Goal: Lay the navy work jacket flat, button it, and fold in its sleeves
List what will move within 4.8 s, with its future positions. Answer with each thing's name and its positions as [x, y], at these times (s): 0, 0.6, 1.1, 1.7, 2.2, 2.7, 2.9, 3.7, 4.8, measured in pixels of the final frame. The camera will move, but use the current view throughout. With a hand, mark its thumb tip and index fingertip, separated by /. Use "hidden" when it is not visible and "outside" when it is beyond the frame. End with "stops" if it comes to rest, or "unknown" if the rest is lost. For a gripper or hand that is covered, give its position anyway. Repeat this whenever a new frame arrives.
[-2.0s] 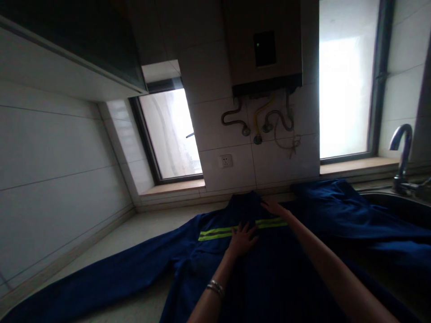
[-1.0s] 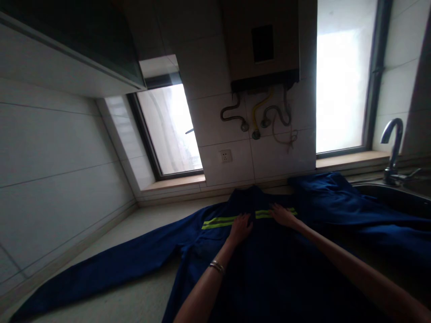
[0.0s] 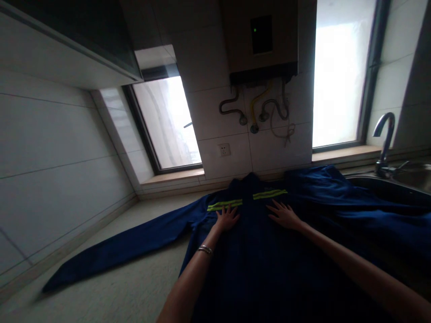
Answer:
navy work jacket with neon yellow stripes: [255, 233] [255, 230] [256, 235] [257, 236] [258, 239] [260, 240] [262, 245] [262, 244] [268, 254]
right hand: [270, 216]/[267, 206] [270, 208]/[268, 201] [300, 242]/[295, 225] [300, 277]/[286, 254] outside outside/[293, 316] [322, 315]/[313, 299] [347, 287]/[338, 294] outside/[337, 307]

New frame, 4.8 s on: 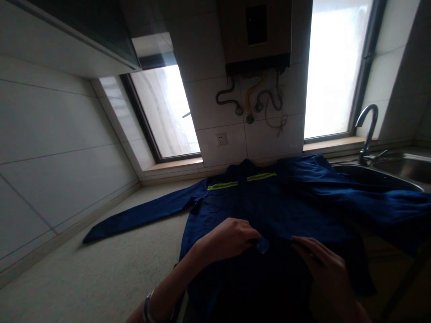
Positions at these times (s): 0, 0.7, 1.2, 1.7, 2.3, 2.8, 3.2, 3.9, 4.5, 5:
left hand: [251, 241]/[260, 244] [263, 241]/[264, 238] [265, 244]/[265, 242] [262, 246]/[264, 246] [265, 249]/[264, 247] [268, 247]/[267, 246] [273, 252]/[278, 245] [279, 267]/[276, 263] [285, 258]/[282, 262] [274, 254]/[273, 260]
right hand: [299, 252]/[294, 244] [298, 258]/[281, 246] [290, 251]/[282, 244] [290, 249]/[282, 243] [291, 250]/[283, 243] [291, 250]/[281, 243] [292, 251]/[282, 244] [290, 271]/[285, 290] [280, 272]/[276, 283] [283, 275]/[279, 286]

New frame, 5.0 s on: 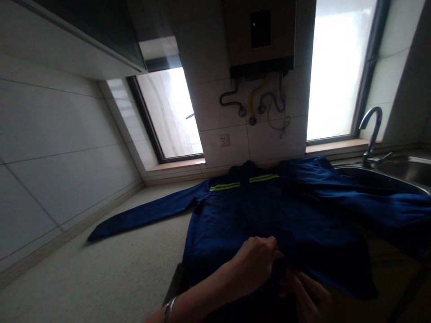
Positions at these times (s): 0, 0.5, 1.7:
right hand: [288, 276]/[284, 287] [283, 269]/[277, 283] [288, 263]/[293, 283]

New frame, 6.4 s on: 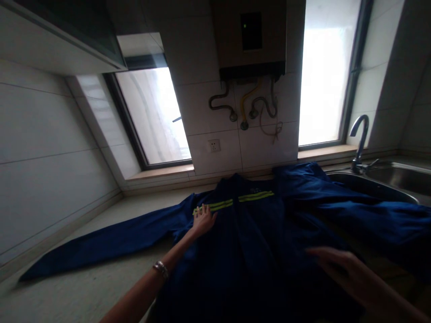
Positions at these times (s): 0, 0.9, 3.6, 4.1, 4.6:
navy work jacket with neon yellow stripes: [245, 236] [239, 220] [244, 230] [241, 226] [241, 222]
left hand: [217, 213]/[210, 205] [211, 201]/[211, 196] [174, 254]/[180, 255] [208, 204]/[208, 199] [226, 207]/[226, 199]
right hand: [310, 246]/[302, 239] [270, 193]/[269, 188] unknown

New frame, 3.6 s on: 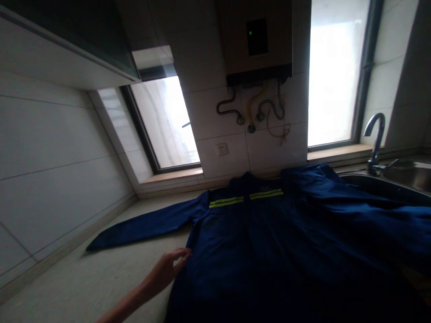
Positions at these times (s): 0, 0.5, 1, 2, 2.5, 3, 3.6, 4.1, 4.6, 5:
navy work jacket with neon yellow stripes: [255, 234] [251, 229] [250, 226] [251, 225] [250, 225] [250, 225] [250, 226] stops
left hand: [189, 256]/[194, 258] [218, 207]/[217, 203] [236, 210]/[236, 202] [184, 207]/[180, 205] [166, 218]/[158, 220] [194, 209]/[190, 206] [195, 207]/[191, 206] [212, 206]/[210, 201] stops

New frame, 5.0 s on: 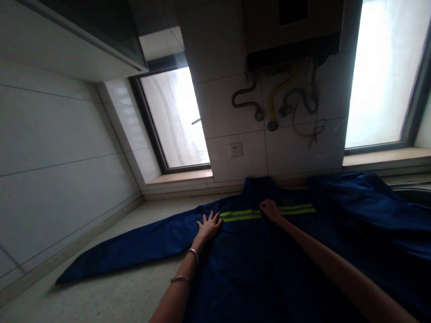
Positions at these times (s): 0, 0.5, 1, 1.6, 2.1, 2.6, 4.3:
left hand: [223, 220]/[220, 212] [230, 216]/[230, 214] [254, 208]/[255, 208] [255, 205]/[256, 206] [255, 202]/[256, 202] [256, 202]/[257, 203] [257, 210]/[254, 202]

